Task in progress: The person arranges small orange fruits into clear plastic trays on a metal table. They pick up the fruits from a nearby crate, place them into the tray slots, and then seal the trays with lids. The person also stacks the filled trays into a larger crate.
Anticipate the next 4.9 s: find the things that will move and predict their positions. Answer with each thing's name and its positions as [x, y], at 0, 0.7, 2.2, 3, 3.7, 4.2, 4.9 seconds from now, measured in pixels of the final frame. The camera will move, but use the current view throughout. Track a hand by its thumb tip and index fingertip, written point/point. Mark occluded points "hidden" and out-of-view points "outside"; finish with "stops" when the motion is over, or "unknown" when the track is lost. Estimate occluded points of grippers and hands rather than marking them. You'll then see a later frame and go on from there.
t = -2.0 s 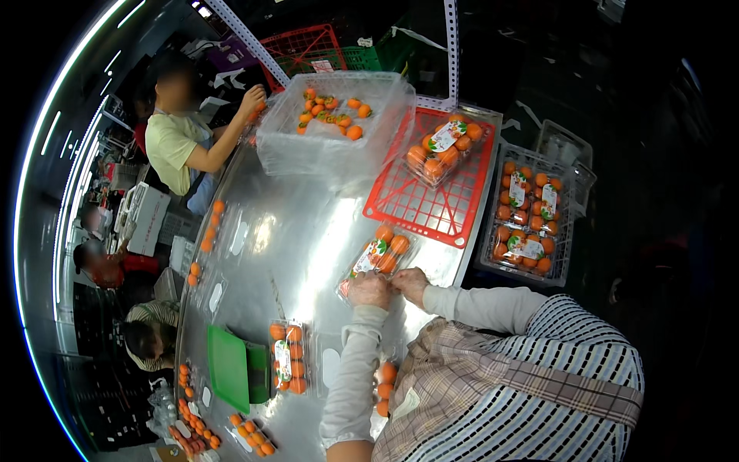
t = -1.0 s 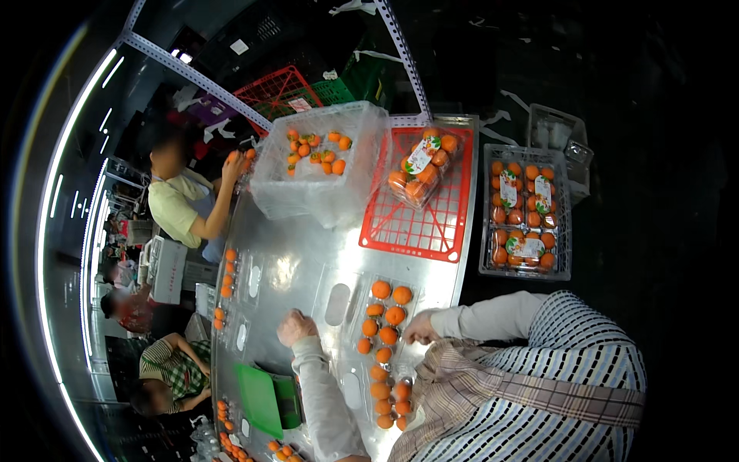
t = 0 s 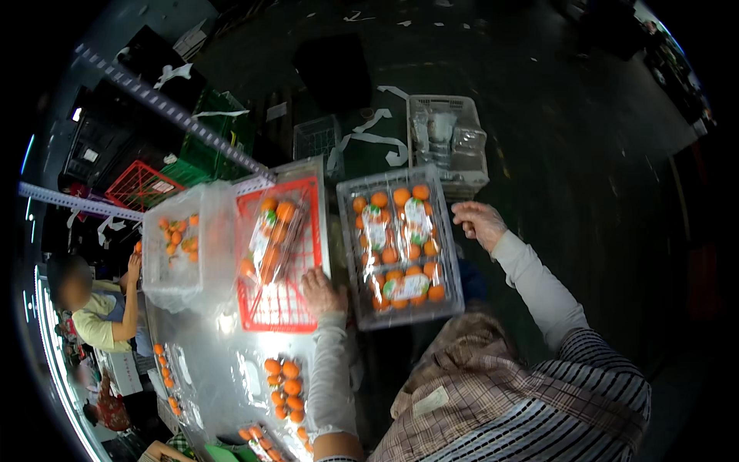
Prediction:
white lattice plastic crate: [316, 141] [316, 141] [325, 151] [325, 104] [400, 172] [366, 343] [342, 328]
left hand: [340, 287]/[316, 267] [329, 260]/[312, 234] [351, 232]/[330, 219] [335, 220]/[319, 207] [374, 277]/[375, 224] [410, 395]/[371, 397] [409, 386]/[370, 397]
right hand: [459, 214]/[455, 210] [428, 162]/[427, 160] [358, 177]/[359, 178] [342, 86]/[351, 81] [551, 138]/[577, 81] [301, 242]/[294, 232] [300, 223]/[245, 230]

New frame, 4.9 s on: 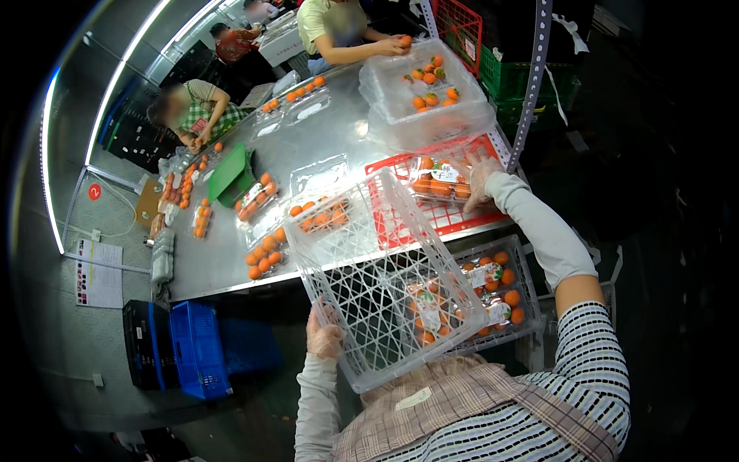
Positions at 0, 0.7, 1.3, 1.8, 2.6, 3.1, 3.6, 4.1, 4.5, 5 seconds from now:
labeled clear clamshell of orange fruit: [442, 178] [448, 213] [452, 199] [382, 292] [377, 254] [376, 257] [379, 262] [375, 247] [368, 245] [385, 276]
left hand: [336, 330]/[323, 297] [338, 334]/[322, 301] [344, 326]/[332, 293] [331, 335]/[317, 301] [351, 329]/[336, 296] [340, 331]/[328, 298] [348, 331]/[335, 298] [354, 331]/[340, 298] stops
right hand: [472, 210]/[454, 157] [458, 222]/[460, 191] [462, 218]/[456, 189] [384, 305]/[388, 293] [369, 259]/[367, 251] [366, 258]/[364, 251] [379, 272]/[384, 268] [383, 236]/[371, 221] [378, 267]/[342, 238] [368, 272]/[377, 264]

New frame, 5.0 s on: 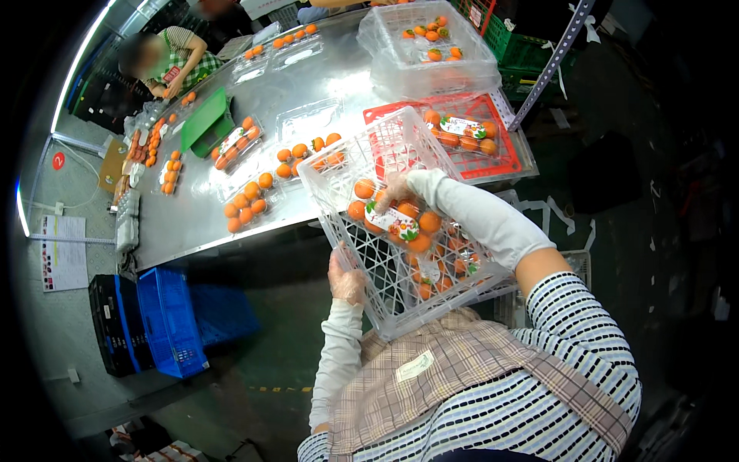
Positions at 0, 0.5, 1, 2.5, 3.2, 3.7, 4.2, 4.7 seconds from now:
white lattice plastic crate: [402, 225] [403, 221] [405, 220] [417, 202] [430, 179] [419, 174] [427, 174] [431, 170]
labeled clear clamshell of orange fruit: [394, 218] [397, 188] [411, 179] [431, 150] stops
labeled clear clamshell of orange fruit: [461, 132] [461, 132] [461, 132] [545, 135] [405, 167] [410, 178] [412, 179] [395, 165]
left hand: [359, 275]/[343, 241] [362, 269]/[345, 236] [360, 266]/[344, 235] [378, 254]/[362, 219] [402, 220]/[389, 186] [398, 219]/[382, 185] [392, 205]/[383, 182] [369, 182]/[348, 148]
right hand: [378, 213]/[383, 206] [398, 171]/[405, 150] [394, 214]/[381, 187] [578, 151]/[588, 157] [423, 191]/[427, 189] [431, 191]/[431, 194] [436, 198]/[440, 218] [407, 154]/[418, 156]

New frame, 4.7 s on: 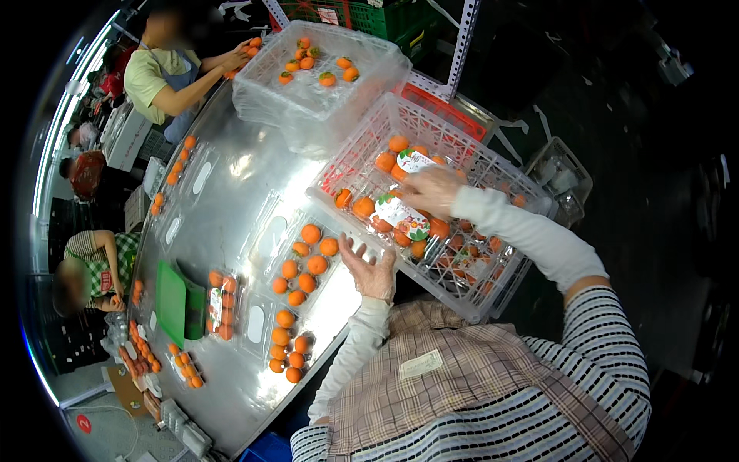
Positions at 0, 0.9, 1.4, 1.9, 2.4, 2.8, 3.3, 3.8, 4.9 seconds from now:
left hand: [391, 252]/[341, 235] [358, 204]/[360, 198] [368, 203]/[373, 180] [379, 192]/[373, 177] [389, 201]/[386, 182] [391, 197]/[379, 185] [386, 188]/[380, 181] [396, 198]/[384, 174] [364, 197]/[365, 191]
right hand: [405, 201]/[410, 193] [375, 141]/[378, 165] [377, 138]/[376, 158] [368, 143]/[371, 164] [375, 143]/[378, 157] [370, 144]/[371, 156] [368, 146]/[365, 152] [370, 146]/[369, 155] [441, 267]/[446, 268]

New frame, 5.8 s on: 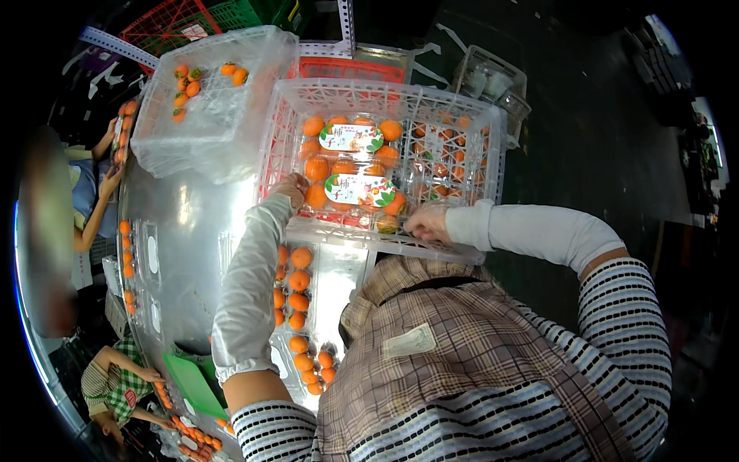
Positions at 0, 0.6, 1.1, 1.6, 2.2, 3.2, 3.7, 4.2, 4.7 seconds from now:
labeled clear clamshell of orange fruit: [356, 192] [357, 185] [350, 144] [349, 140] stops
left hand: [303, 195]/[305, 185] [300, 206]/[308, 191] [299, 176]/[296, 160] [292, 159]/[288, 149] [298, 146]/[310, 146] [299, 143]/[310, 149] [303, 139]/[315, 145] [303, 139]/[315, 148] [303, 142]/[311, 143]
right hand: [404, 228]/[415, 227] [401, 216]/[406, 214] [402, 165]/[410, 157] [401, 127]/[399, 110] [396, 163]/[393, 127] [398, 132]/[401, 118] [371, 157]/[367, 142] [373, 161]/[367, 146] [392, 220]/[376, 213]

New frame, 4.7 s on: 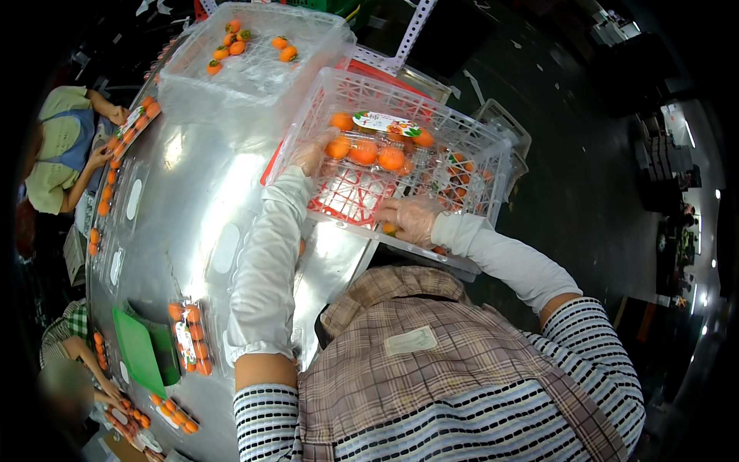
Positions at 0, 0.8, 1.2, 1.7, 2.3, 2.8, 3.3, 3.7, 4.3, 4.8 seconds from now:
labeled clear clamshell of orange fruit: [375, 141] [375, 141] [379, 142] [377, 146] [378, 144] [378, 147] [371, 144] [362, 201] [348, 196] [343, 196]
small yellow-orange persimmon: [390, 226] [415, 164] [416, 166] [416, 166] [416, 166] [416, 166] [410, 165] [399, 225] [373, 221] [373, 221]
left hand: [335, 131]/[337, 136] [326, 128]/[334, 139] [325, 156]/[317, 137] [324, 159]/[315, 146] [325, 157]/[314, 148] [315, 150]/[314, 138] [329, 124]/[319, 121] [315, 187]/[313, 170] [318, 179]/[314, 162] [289, 193]/[243, 187]
right hand: [395, 230]/[381, 220] [416, 176]/[427, 154] [425, 175]/[426, 177] [423, 179]/[421, 181] [365, 168]/[363, 172] [377, 176]/[372, 183] [431, 146]/[426, 151] [417, 209]/[417, 213] [388, 211]/[392, 219] [475, 174]/[480, 159]

